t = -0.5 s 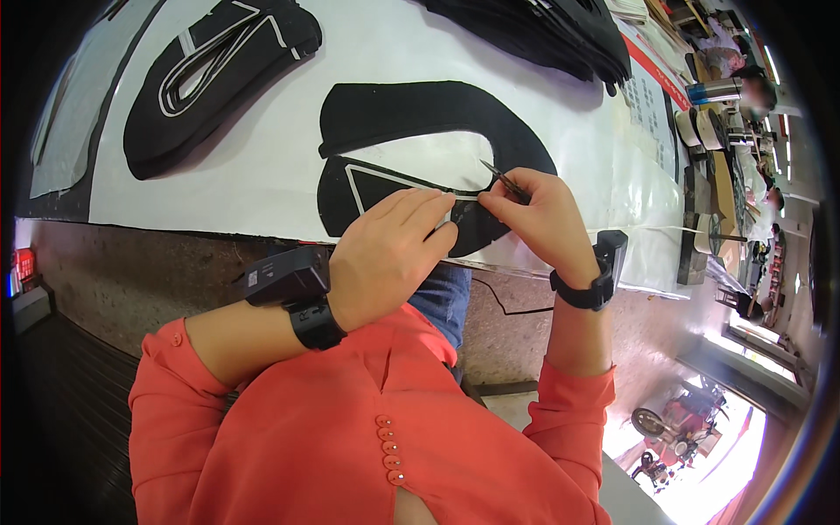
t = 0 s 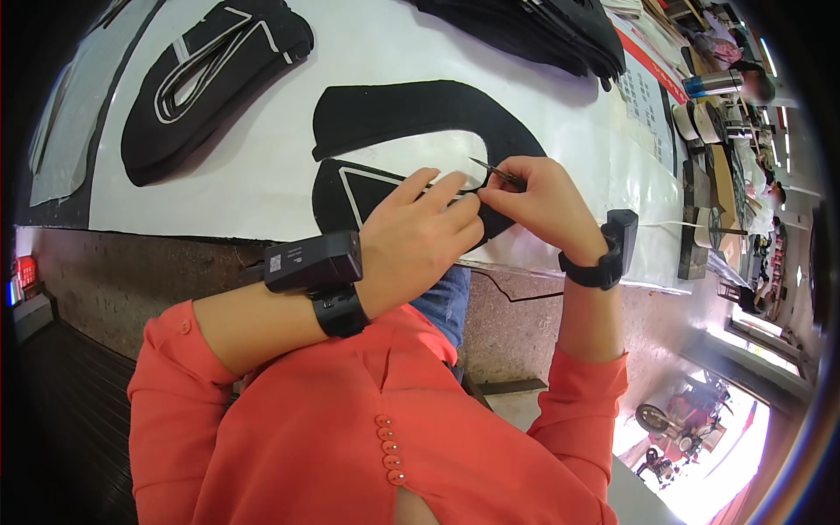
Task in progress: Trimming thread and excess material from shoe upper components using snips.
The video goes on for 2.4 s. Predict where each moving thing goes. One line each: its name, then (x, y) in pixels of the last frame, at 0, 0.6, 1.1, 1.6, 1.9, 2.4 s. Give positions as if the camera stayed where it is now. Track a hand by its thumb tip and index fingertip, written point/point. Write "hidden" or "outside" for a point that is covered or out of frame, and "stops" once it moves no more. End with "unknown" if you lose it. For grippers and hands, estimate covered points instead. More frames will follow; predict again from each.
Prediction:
small dark thread snips: (499, 173) (505, 160) (489, 187) (475, 187) (492, 183) (498, 177)
left hand: (453, 239)/(466, 222) (456, 237)/(473, 221) (430, 244)/(442, 231) (422, 251)/(435, 238) (425, 250)/(442, 236) (443, 243)/(459, 229)
right hand: (488, 192)/(498, 194) (496, 183)/(501, 181) (476, 207)/(487, 206) (467, 207)/(474, 203) (478, 205)/(489, 206) (486, 201)/(494, 197)

